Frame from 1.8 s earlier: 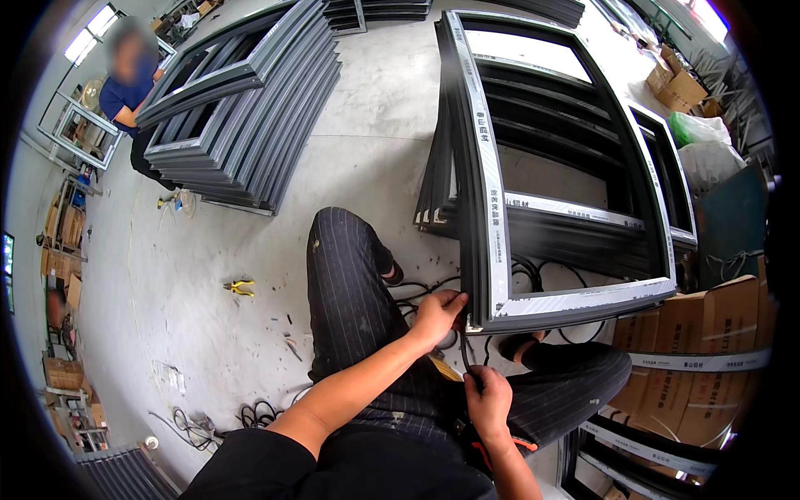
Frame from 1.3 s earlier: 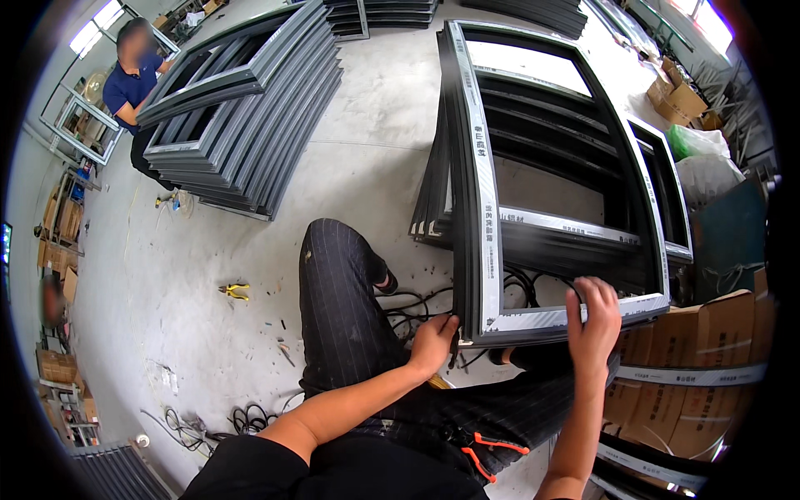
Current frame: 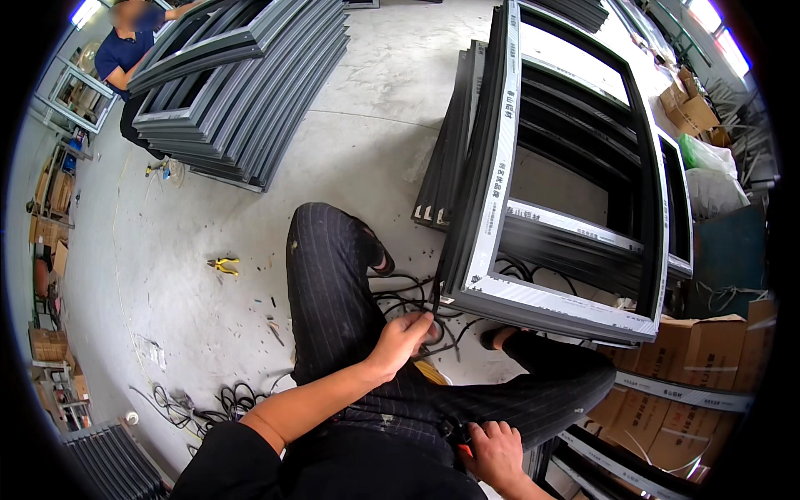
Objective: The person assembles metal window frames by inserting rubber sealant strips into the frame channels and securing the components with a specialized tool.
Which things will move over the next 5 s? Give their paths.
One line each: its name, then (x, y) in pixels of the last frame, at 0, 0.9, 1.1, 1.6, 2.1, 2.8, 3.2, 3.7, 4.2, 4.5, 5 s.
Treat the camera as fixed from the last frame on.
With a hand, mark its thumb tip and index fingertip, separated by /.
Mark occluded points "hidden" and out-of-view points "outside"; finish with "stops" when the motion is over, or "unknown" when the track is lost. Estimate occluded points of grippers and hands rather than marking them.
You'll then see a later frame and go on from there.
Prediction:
black rubber sealant strip: (434, 310) (432, 308) (433, 309) (431, 308) (430, 311) (434, 311) (424, 318) (426, 316) (441, 314) (453, 306) (455, 307)
orange-handled cutting pliers: (464, 444) (464, 335) (464, 333) (464, 332) (466, 333) (466, 445) stops
left hand: (428, 319)/(432, 330) (429, 307)/(432, 316) (431, 309)/(435, 317) (430, 308)/(427, 313) (430, 309)/(426, 310) (427, 309)/(431, 309) (427, 296)/(432, 297) (431, 283)/(432, 289) (424, 289)/(430, 295) (431, 292)/(433, 300) (443, 300)/(444, 307)
right hand: (463, 454)/(472, 429) (464, 357)/(469, 327) (463, 354)/(466, 323) (460, 350)/(465, 326) (457, 345)/(465, 328) (460, 460)/(475, 427) (438, 364)/(448, 337) (421, 346)/(416, 340) (452, 338)/(455, 327) (473, 326)/(471, 316) (473, 328)/(469, 312)

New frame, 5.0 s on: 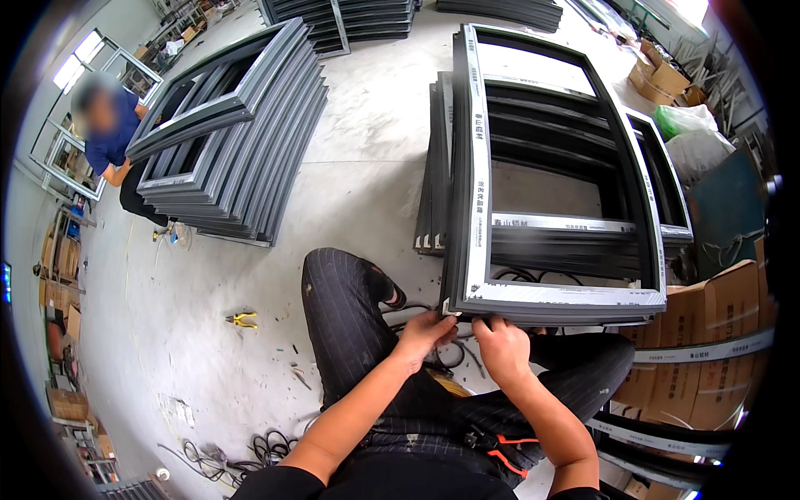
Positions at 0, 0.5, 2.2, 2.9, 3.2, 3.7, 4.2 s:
black rubber sealant strip: (464, 320) (462, 318) (539, 310) (481, 307) (466, 311) (467, 313) (459, 311)
orange-handled cutting pliers: (499, 447) (499, 447) (499, 447) (499, 447) (492, 446) (522, 403) (493, 381)
left hand: (452, 316)/(454, 323) (447, 312)/(454, 321) (475, 311)/(469, 307) (490, 347)/(485, 343) (473, 347)/(468, 343) (489, 355)/(485, 356) (484, 363)/(477, 356)
right hand: (484, 337)/(478, 323) (482, 336)/(477, 321) (561, 338)/(564, 332) (505, 421)/(515, 400) (487, 457)/(495, 435) (519, 411)/(501, 381) (484, 388)/(491, 369)

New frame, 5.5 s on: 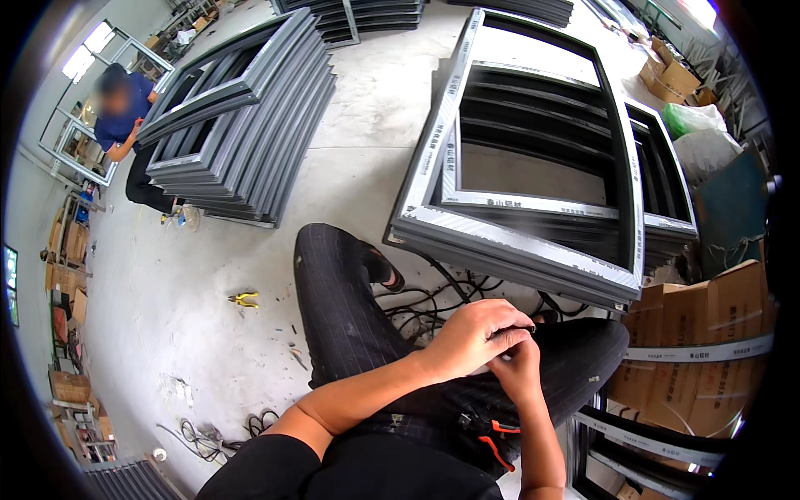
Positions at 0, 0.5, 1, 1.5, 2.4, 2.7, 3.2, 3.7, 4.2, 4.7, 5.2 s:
black rubber sealant strip: (460, 290) (474, 275) (487, 275) (500, 283) (522, 284) (525, 285) (532, 286) (548, 293) (552, 294) stops
left hand: (523, 336)/(527, 324) (410, 245)/(408, 253) (424, 251)/(421, 258) (457, 261)/(453, 270) (497, 273)/(490, 280) (507, 277)/(504, 286) (521, 279)/(517, 288) (531, 285)/(526, 292) (538, 287)/(536, 296) (544, 301)/(553, 291) (542, 299)/(549, 290)
right hand: (485, 350)/(501, 325) (535, 291)/(533, 290) (545, 290)/(547, 286) (544, 292)/(547, 290) (546, 293)/(546, 290) (545, 293)/(546, 290) (547, 292)/(547, 291) (574, 301)/(561, 307) (574, 292)/(563, 302) (566, 295)/(560, 304) (565, 296)/(564, 303)

